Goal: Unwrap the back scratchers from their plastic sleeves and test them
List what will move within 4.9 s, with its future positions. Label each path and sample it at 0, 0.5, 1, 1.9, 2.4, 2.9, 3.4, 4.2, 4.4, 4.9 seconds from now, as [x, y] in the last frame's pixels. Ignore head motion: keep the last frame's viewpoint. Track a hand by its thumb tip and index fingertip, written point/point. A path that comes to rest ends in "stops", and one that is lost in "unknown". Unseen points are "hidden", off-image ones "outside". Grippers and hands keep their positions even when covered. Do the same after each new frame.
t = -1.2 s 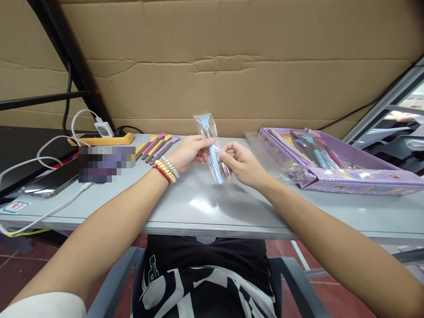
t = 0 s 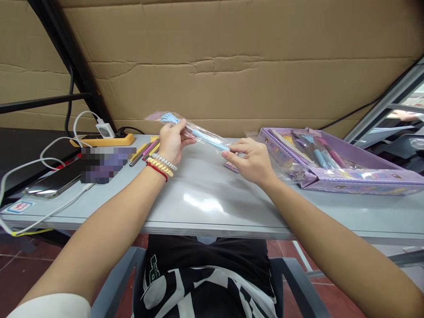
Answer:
blue telescopic back scratcher: [195, 133] [196, 136] [196, 138] [198, 136] [207, 132] [282, 103] [219, 132] [226, 147] [238, 158] [228, 150]
blue handle grip: [211, 140] [212, 145] [208, 146] [211, 144] [223, 136] [308, 111] [233, 134] [208, 151] [217, 160] [213, 154]
clear plastic sleeve: [191, 131] [191, 132] [190, 133] [192, 133] [187, 137] [187, 153] [195, 183] stops
purple label card: [154, 116] [152, 118] [152, 118] [155, 117] [144, 116] [165, 129] [174, 133] [194, 141] [201, 144] [201, 144]
left hand: [187, 118]/[184, 125] [163, 108]/[171, 122] [165, 105]/[170, 121] [167, 104]/[174, 122] [156, 118]/[157, 120] [175, 134]/[171, 133] [202, 123]/[207, 142] [223, 151]/[212, 160] [230, 165]/[221, 170] [228, 154]/[221, 160]
right hand: [222, 151]/[223, 157] [228, 153]/[226, 162] [230, 158]/[223, 160] [229, 155]/[225, 158] [240, 143]/[239, 146] [332, 112]/[332, 120] [243, 137]/[257, 138] [227, 155]/[228, 145] [217, 158]/[230, 165] [230, 153]/[235, 149]

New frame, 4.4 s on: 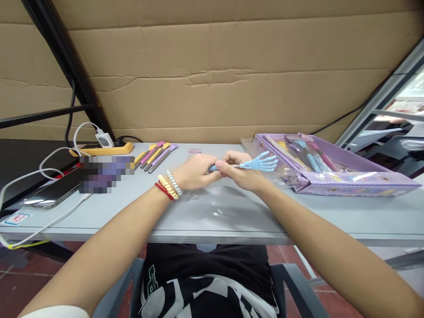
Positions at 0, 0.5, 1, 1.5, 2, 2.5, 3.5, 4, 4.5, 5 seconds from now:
blue telescopic back scratcher: [232, 165] [222, 158] [252, 136] [253, 121] [271, 123] [345, 119] [258, 125] [250, 132] [224, 149] [184, 144]
blue handle grip: [212, 168] [207, 163] [198, 155] [212, 158] [219, 160] [190, 156] [163, 158] [147, 160] stops
left hand: [225, 172]/[217, 177] [222, 161]/[217, 167] [211, 151]/[195, 161] [219, 154]/[215, 160] [237, 164]/[212, 167] [195, 147]/[190, 160] [155, 139]/[152, 143] [214, 155]/[205, 168] [211, 153]/[204, 166] [185, 150]/[181, 156]
right hand: [212, 166]/[225, 172] [224, 161]/[229, 157] [275, 122]/[277, 129] [216, 120]/[234, 140] [224, 130]/[251, 138] [322, 107]/[326, 129] [260, 102]/[249, 131] [282, 111]/[255, 127] [256, 114]/[246, 129] unknown

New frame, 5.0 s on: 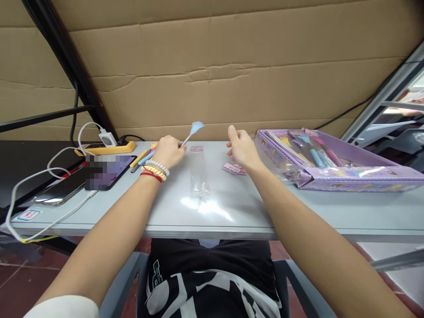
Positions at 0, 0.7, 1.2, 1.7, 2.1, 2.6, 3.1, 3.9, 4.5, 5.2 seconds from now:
blue telescopic back scratcher: [185, 141] [164, 150] [160, 151] stops
clear plastic sleeve: [199, 177] [199, 177] [199, 177] [199, 177] [199, 177] [199, 177] [207, 204] [208, 234] [182, 207] [176, 202]
purple label card: [197, 149] [197, 149] [197, 149] [197, 149] [197, 149] [197, 149] [202, 162] [199, 165] [205, 161] [232, 168]
left hand: [186, 147]/[183, 154] [166, 155]/[161, 153] [167, 149]/[154, 151] [157, 148]/[151, 148] [153, 156]/[147, 156] [168, 140]/[165, 141] [205, 165]/[198, 172] [200, 152]/[201, 145] [205, 171]/[208, 159] [197, 158]/[200, 150]

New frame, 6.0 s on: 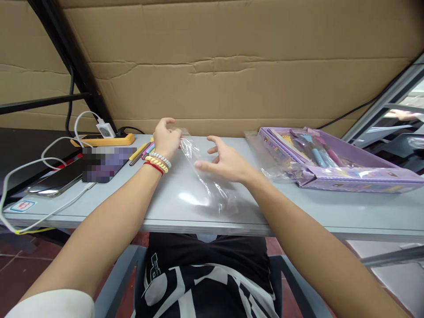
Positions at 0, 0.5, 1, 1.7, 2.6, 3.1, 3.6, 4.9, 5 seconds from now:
clear plastic sleeve: [205, 172] [240, 119] [250, 131] [259, 141] [263, 157] [263, 157] [263, 157] hidden hidden
blue telescopic back scratcher: hidden hidden hidden hidden [315, 149] [315, 149] hidden [206, 146] [205, 145]
clear plastic sleeve: hidden hidden hidden hidden [315, 149] [315, 149] hidden [201, 139] [200, 138]
left hand: [179, 135]/[176, 122] [178, 119]/[170, 111] [198, 137]/[194, 128] [202, 146]/[199, 136] [204, 148]/[201, 141] [202, 151]/[200, 146] [203, 152]/[201, 146] [215, 148]/[212, 154] [214, 147]/[209, 152]
right hand: [197, 166]/[207, 138] [239, 142]/[239, 117] unknown

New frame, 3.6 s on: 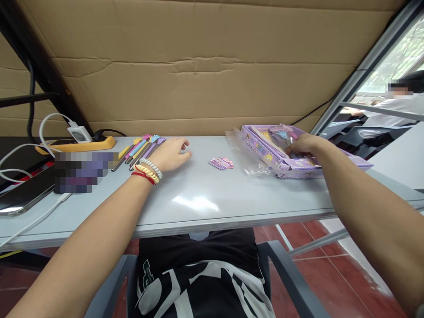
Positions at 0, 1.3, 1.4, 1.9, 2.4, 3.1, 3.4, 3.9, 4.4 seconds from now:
blue telescopic back scratcher: hidden [191, 146] [190, 145] [168, 134] [169, 134] [174, 135] [175, 132] [179, 133] [175, 138]
clear plastic sleeve: hidden [186, 139] [185, 138] [162, 131] [162, 130] [167, 132] [169, 130] [172, 133] [167, 135]
purple label card: hidden [160, 112] [159, 110] [116, 115] [118, 111] [126, 121] [128, 123] [130, 131] [122, 119]
left hand: [190, 153]/[187, 147] [201, 148]/[198, 153] [200, 147]/[195, 152] [176, 129]/[172, 135] [179, 129]/[173, 136] [177, 125]/[175, 132] [177, 120]/[176, 130] [151, 113]/[162, 123] [139, 115]/[149, 117]

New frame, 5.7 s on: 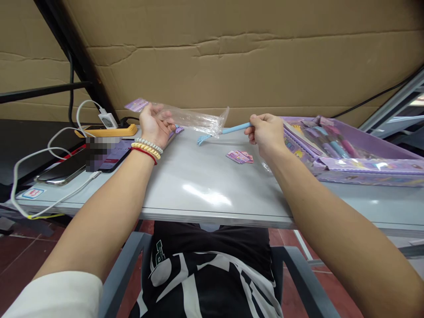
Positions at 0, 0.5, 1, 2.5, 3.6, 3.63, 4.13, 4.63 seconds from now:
blue telescopic back scratcher: [227, 131] [206, 148] [216, 164] stops
clear plastic sleeve: [182, 117] [190, 154] [190, 189] [183, 207] [185, 206] [185, 206] [190, 212] [190, 211]
purple label card: [136, 105] [188, 109] [218, 132] [218, 151] [220, 152] [221, 152] [240, 137] [240, 155]
left hand: [148, 101]/[162, 107] [193, 119]/[191, 130] [219, 143]/[207, 158] [218, 155]/[214, 161] stops
right hand: [251, 117]/[252, 121] [222, 158]/[233, 164] [224, 149]/[225, 156] [226, 149]/[217, 150] [226, 146]/[230, 152] [225, 147]/[231, 153] [245, 137]/[248, 142] [223, 140]/[227, 148]

